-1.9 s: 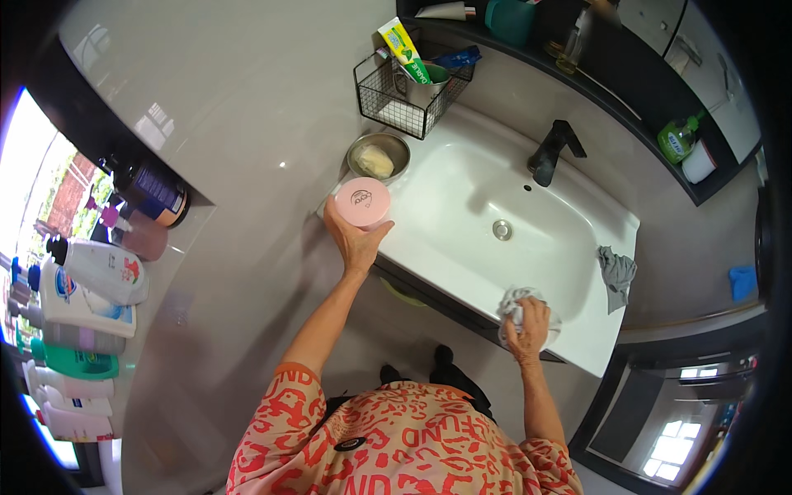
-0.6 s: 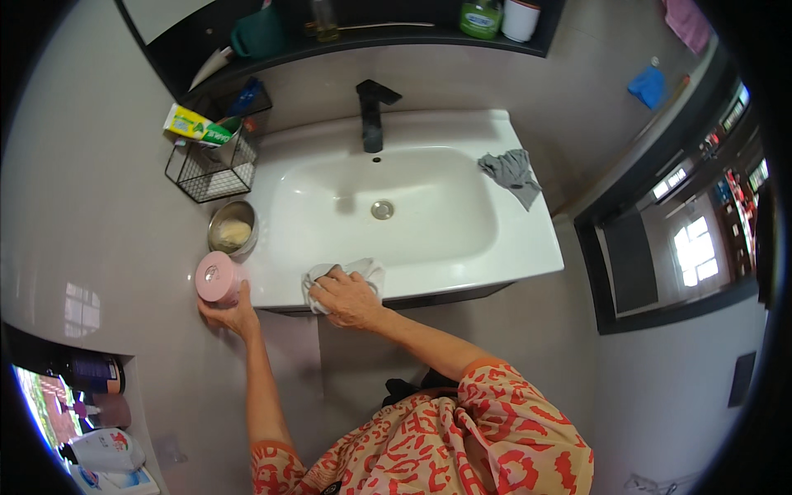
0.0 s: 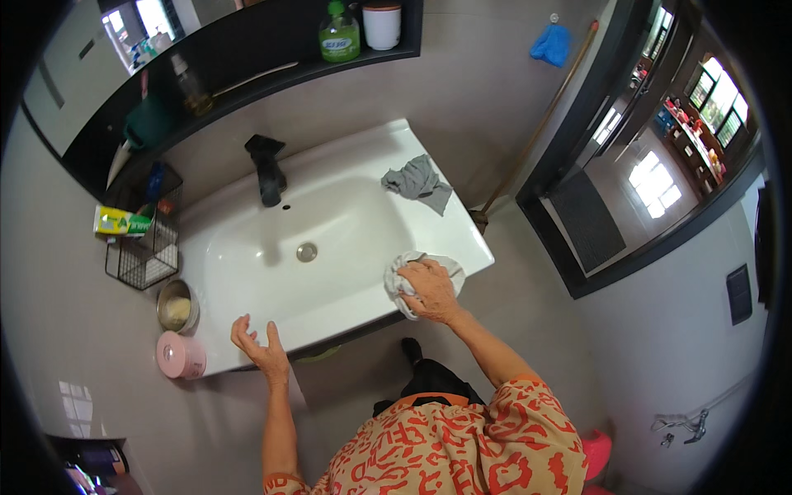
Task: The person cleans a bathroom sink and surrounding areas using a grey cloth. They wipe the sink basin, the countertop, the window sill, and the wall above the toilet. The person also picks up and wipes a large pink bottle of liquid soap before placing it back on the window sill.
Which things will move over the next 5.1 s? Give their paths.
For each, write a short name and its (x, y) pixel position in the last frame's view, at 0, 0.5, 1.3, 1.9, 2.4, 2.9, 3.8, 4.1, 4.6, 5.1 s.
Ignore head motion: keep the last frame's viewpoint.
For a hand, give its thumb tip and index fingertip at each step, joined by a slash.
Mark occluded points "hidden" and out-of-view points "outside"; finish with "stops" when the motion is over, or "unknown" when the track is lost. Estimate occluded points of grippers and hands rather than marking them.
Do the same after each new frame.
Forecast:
off-white cloth: (422, 280) (451, 249) (419, 241) (359, 304) (255, 341) (222, 352) (230, 356) stops
left hand: (270, 326)/(247, 316) (355, 296)/(344, 284) (370, 290)/(361, 291) (332, 322)/(312, 315) (274, 363)/(241, 362) (243, 361)/(219, 350) (295, 317)/(281, 309) (300, 317)/(289, 310) (283, 301)/(274, 294) (284, 240)/(299, 236)
right hand: (405, 297)/(400, 272) (435, 267)/(432, 244) (418, 259)/(408, 240) (375, 327)/(350, 315) (275, 358)/(249, 343) (241, 371)/(215, 345) (285, 150)/(275, 142) (302, 156)/(298, 148) (311, 224)/(305, 226) (292, 240)/(287, 239)

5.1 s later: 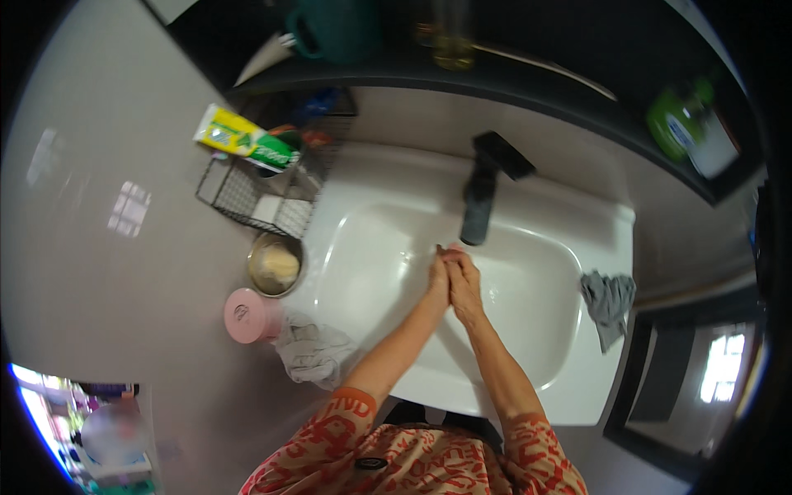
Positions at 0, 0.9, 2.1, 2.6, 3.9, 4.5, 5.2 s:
left hand: (440, 246)/(456, 250) (450, 251)/(460, 258) (426, 237)/(462, 231) (416, 247)/(445, 240) (400, 271)/(393, 272) (349, 279)/(354, 279) (349, 275)/(357, 275)
right hand: (451, 259)/(445, 253) (482, 238)/(475, 240) (431, 281)/(430, 274) (419, 282)/(423, 268) (447, 332)/(451, 306) (386, 273)/(393, 246) (426, 352)/(416, 332)

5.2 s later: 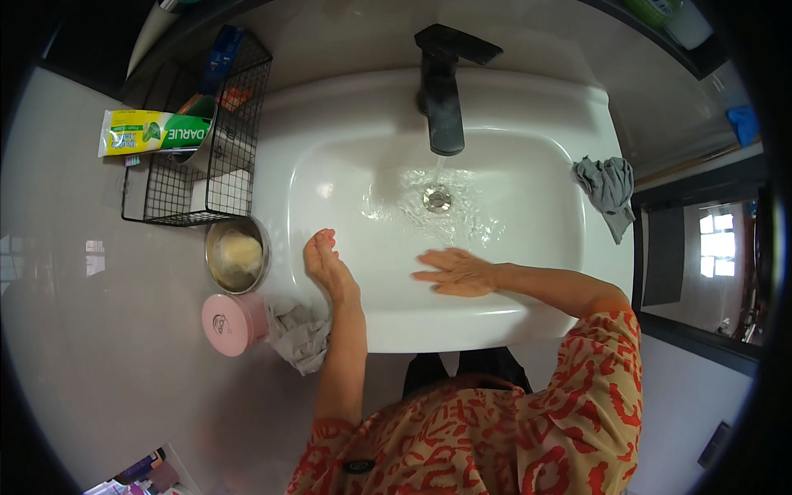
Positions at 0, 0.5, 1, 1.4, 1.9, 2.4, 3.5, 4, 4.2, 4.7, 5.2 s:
grey cloth: (606, 191) (606, 191) (606, 191) (606, 191) (606, 191) (606, 191) (588, 115) (494, 86) (468, 98) (555, 130) (576, 239)
left hand: (319, 235)/(328, 232) (326, 235)/(329, 234) (347, 228)/(349, 228) (353, 230)/(354, 229) (366, 233)/(362, 231) (395, 243)/(378, 221) (461, 272)/(454, 256) (463, 277)/(457, 260) (463, 277)/(458, 260) (502, 271)/(500, 254) (509, 291)/(508, 274)
right hand: (430, 291)/(412, 273) (387, 240)/(369, 217) (486, 180)/(484, 149) (498, 99)/(489, 53) (502, 128)/(496, 82) (454, 243)/(455, 235) (576, 130)/(581, 113) (476, 118)/(476, 93) (469, 130)/(455, 110) (550, 159)/(541, 141) (575, 262)/(576, 254)

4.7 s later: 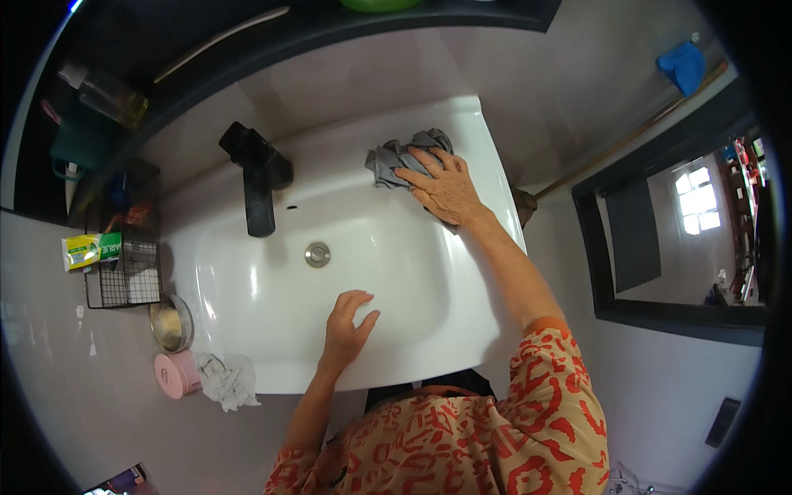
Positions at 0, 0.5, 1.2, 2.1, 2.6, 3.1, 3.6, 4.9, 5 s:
off-white cloth: (226, 380) (226, 380) (226, 380) (226, 380) (226, 380) (226, 380) (228, 373) (509, 290) (501, 294)
grey cloth: (411, 161) (447, 273) (443, 320) (325, 355) (445, 341) (465, 229) (467, 221) (490, 179) (478, 178)
left hand: (375, 315)/(369, 300) (383, 333)/(380, 317) (361, 357)/(355, 342) (332, 373)/(329, 357) (445, 385)/(449, 353) (365, 366)/(359, 356) (242, 376)/(216, 372) (511, 315)/(521, 299) (515, 317)/(525, 284)
right hand: (414, 191)/(401, 176) (454, 295)/(453, 286) (436, 345)/(424, 326) (338, 388)/(330, 378) (445, 371)/(439, 349) (464, 238)/(463, 209) (473, 230)/(461, 209) (501, 188)/(478, 173) (490, 175)/(470, 164)

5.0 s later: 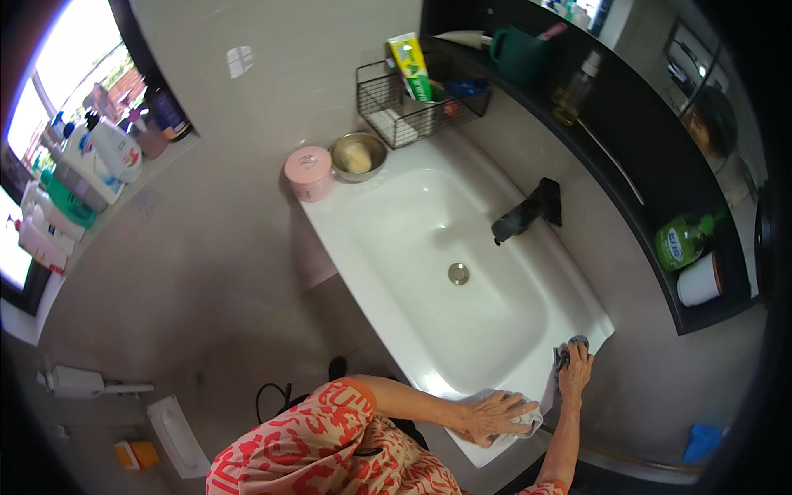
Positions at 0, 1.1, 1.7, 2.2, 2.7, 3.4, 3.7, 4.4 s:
grey cloth: (570, 354) (355, 236) (322, 271) (123, 223) (94, 254) (154, 231) (122, 245) (79, 278)
left hand: (497, 438)/(530, 426) (290, 333)/(289, 325) (238, 331)/(234, 327) (125, 322)/(116, 316) (86, 297)/(57, 290) (93, 295)/(63, 289) (89, 295)/(58, 295) (91, 299)/(65, 291)
right hand: (574, 362)/(575, 344) (354, 237)/(354, 226) (329, 273)/(315, 262) (135, 235)/(115, 225) (97, 265)/(86, 262) (160, 248)/(143, 234) (131, 260)/(109, 247) (84, 288)/(71, 284)

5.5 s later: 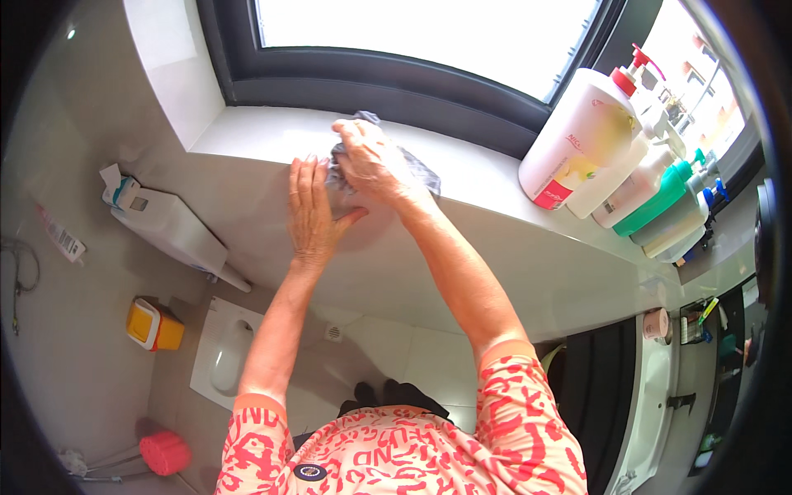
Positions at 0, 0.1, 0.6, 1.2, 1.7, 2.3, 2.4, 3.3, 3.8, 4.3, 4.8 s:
grey cloth: (371, 158) (378, 149) (454, 169) (336, 136) (461, 111) (352, 108) (334, 102) (439, 44) (403, 44) (440, 19) (410, 4)
left hand: (360, 211)/(323, 162) (354, 214)/(320, 167) (361, 214)/(327, 166) (284, 188)/(253, 155) (262, 118)/(251, 111) (264, 130)/(258, 127) (262, 130)/(258, 126) (256, 136)/(255, 134) (253, 136)/(253, 135) (248, 135)/(249, 136) (255, 135)/(255, 135)
right hand: (356, 154)/(350, 133) (371, 150)/(371, 139) (444, 185)/(454, 148) (318, 149)/(316, 121) (448, 116)/(468, 90) (325, 106)/(316, 81) (310, 107)/(295, 80) (423, 55)/(443, 18) (392, 47)/(375, 23) (430, 29)/outside (401, 6)/outside

